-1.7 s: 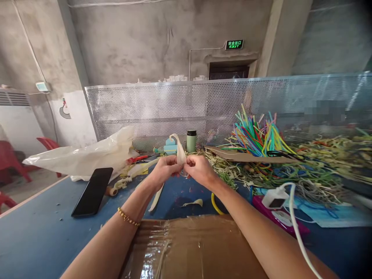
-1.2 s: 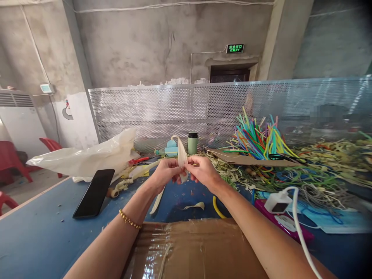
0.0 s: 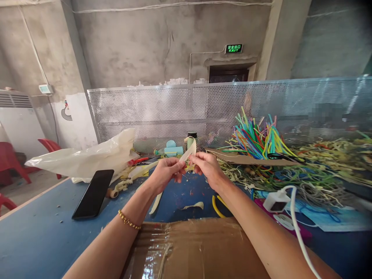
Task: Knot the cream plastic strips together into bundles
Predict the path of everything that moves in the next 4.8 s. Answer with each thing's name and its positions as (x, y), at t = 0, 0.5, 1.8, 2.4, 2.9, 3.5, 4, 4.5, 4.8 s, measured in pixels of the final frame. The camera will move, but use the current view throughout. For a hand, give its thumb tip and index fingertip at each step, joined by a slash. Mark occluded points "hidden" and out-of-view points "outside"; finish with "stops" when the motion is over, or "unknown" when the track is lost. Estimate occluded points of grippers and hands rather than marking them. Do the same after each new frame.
curled cream plastic strip: (189, 152) (197, 156) (196, 144) (178, 150) (179, 150) (172, 151) (179, 159) (160, 184) (167, 182)
left hand: (188, 162)/(185, 169) (186, 167)/(187, 171) (171, 156)/(170, 156) (185, 161)/(187, 165) (185, 160)/(188, 165) (180, 157)/(182, 157) (187, 167)/(190, 172) (189, 182)/(194, 176) (186, 179)/(192, 184)
right hand: (189, 157)/(191, 162) (214, 146)/(210, 147) (190, 154)/(189, 159) (182, 160)/(183, 163) (183, 159)/(185, 163) (179, 164)/(181, 167) (190, 172)/(192, 176) (194, 175)/(196, 181) (193, 177)/(194, 184)

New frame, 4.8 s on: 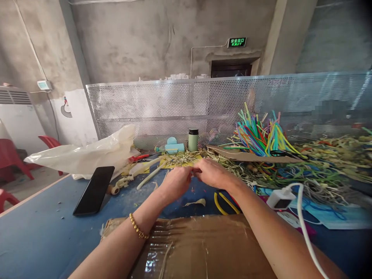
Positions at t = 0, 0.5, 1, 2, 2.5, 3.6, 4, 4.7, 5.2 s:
scissors with yellow and red handles: (224, 199) (224, 199) (223, 199) (212, 161) (206, 179) (210, 164) (206, 164) (229, 156) (215, 167)
curled cream plastic strip: (168, 178) (179, 174) (177, 174) (167, 176) (172, 171) (186, 183) (181, 190) (202, 166) (202, 193)
left hand: (188, 176)/(194, 182) (181, 172)/(183, 180) (180, 171)/(182, 179) (180, 160)/(179, 166) (181, 157)/(179, 162) (198, 166)/(196, 166) (200, 169)/(199, 171) (183, 175)/(183, 184) (185, 194)/(185, 191)
right hand: (195, 174)/(196, 181) (211, 186)/(217, 184) (225, 193)/(221, 191) (201, 164)/(205, 159) (186, 177)/(193, 171) (194, 165)/(195, 156) (195, 167)/(194, 156) (218, 156)/(220, 147) (210, 172)/(206, 165)

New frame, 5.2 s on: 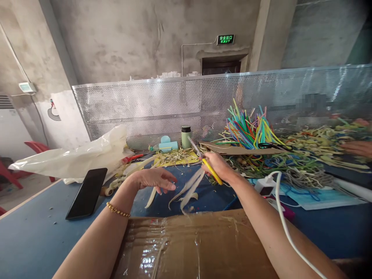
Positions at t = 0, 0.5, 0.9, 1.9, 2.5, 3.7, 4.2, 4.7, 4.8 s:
scissors with yellow and red handles: (206, 161) (198, 168) (202, 165) (210, 179) (211, 187) stops
pointed cream plastic strip: (152, 197) (151, 190) (165, 161) (171, 170) (181, 167) (176, 150) (175, 149) (177, 151) (177, 152)
left hand: (177, 189)/(178, 186) (159, 186)/(158, 184) (167, 167)/(167, 168) (178, 165)/(182, 163) (186, 160)/(186, 161) (183, 163)/(180, 167) (182, 166)/(183, 168) (180, 167)/(181, 171) (180, 168)/(181, 171)
right hand: (201, 166)/(198, 161) (199, 168)/(194, 167) (196, 168)/(194, 165) (207, 175)/(207, 173) (182, 168)/(181, 171) (181, 161)/(183, 166) (184, 165)/(185, 170) (187, 169)/(186, 173) (187, 169)/(186, 173)

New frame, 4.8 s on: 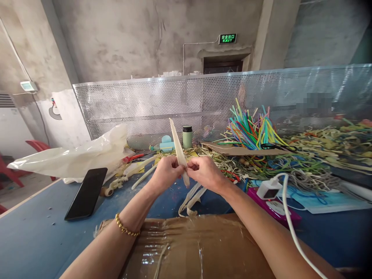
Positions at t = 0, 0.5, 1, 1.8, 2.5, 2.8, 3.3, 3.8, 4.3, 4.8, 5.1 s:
curled cream plastic strip: (189, 195) (189, 195) (189, 195) (185, 188) (183, 179) (185, 178) (185, 179) (186, 179) (188, 182) (189, 179) (157, 139)
pointed cream plastic strip: (180, 152) (177, 151) (177, 151) (151, 159) (141, 179) stops
left hand: (182, 168)/(183, 172) (181, 171)/(183, 173) (182, 171)/(184, 173) (158, 170)/(159, 171) (187, 159)/(184, 163) (186, 159)/(184, 161) (184, 164)/(183, 168) (184, 166)/(183, 171) (185, 166)/(185, 170) (188, 162)/(187, 164) (163, 144)/(160, 145)
right hand: (189, 170)/(188, 174) (189, 170)/(188, 174) (189, 169)/(189, 173) (201, 171)/(199, 174) (186, 161)/(186, 164) (186, 162)/(187, 169) (188, 164)/(187, 169) (189, 165)/(187, 169) (189, 165)/(189, 168) (191, 161)/(190, 163) (210, 152)/(211, 153)

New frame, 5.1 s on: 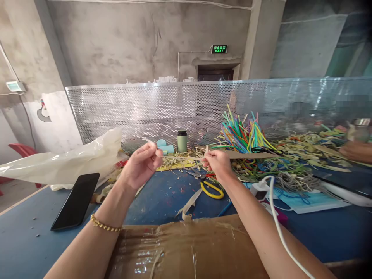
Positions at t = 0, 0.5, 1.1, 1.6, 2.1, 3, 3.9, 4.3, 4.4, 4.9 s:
curled cream plastic strip: (192, 200) (192, 200) (192, 200) (192, 200) (183, 171) (177, 164) (176, 164) (174, 161) (174, 161) (174, 158)
curled cream plastic strip: (151, 145) (167, 179) (178, 182) (151, 184) (147, 213) stops
left hand: (157, 148)/(155, 150) (165, 159)/(163, 161) (182, 166)/(182, 168) (164, 170)/(164, 165) (168, 184)/(169, 181) (180, 173)/(178, 179) (177, 175)/(176, 178) (177, 173)/(177, 176) (178, 173)/(176, 175) (182, 167)/(177, 173)
right hand: (204, 155)/(204, 156) (199, 152)/(199, 155) (179, 162)/(180, 169) (196, 189)/(188, 193) (185, 171)/(187, 175) (182, 173)/(182, 176) (182, 174)/(181, 178) (183, 173)/(182, 176) (182, 173)/(182, 175) (182, 168)/(182, 169)

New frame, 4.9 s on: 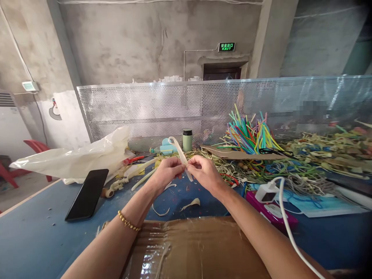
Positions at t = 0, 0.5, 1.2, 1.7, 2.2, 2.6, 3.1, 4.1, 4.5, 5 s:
curled cream plastic strip: (182, 157) (184, 159) (142, 145) (184, 157) (182, 157) (181, 157) (179, 158) (172, 151) (172, 151) (169, 157)
left hand: (188, 166)/(183, 172) (185, 162)/(183, 166) (149, 148)/(148, 149) (190, 166)/(187, 172) (187, 165)/(189, 171) (188, 167)/(191, 171) (186, 164)/(187, 170) (180, 157)/(182, 163) (180, 157)/(181, 163) (168, 148)/(170, 150)
right hand: (188, 167)/(189, 168) (188, 163)/(189, 167) (201, 170)/(204, 173) (187, 164)/(190, 169) (185, 163)/(188, 166) (184, 162)/(187, 167) (181, 165)/(185, 168) (179, 166)/(184, 174) (180, 167)/(184, 174) (180, 172)/(183, 179)

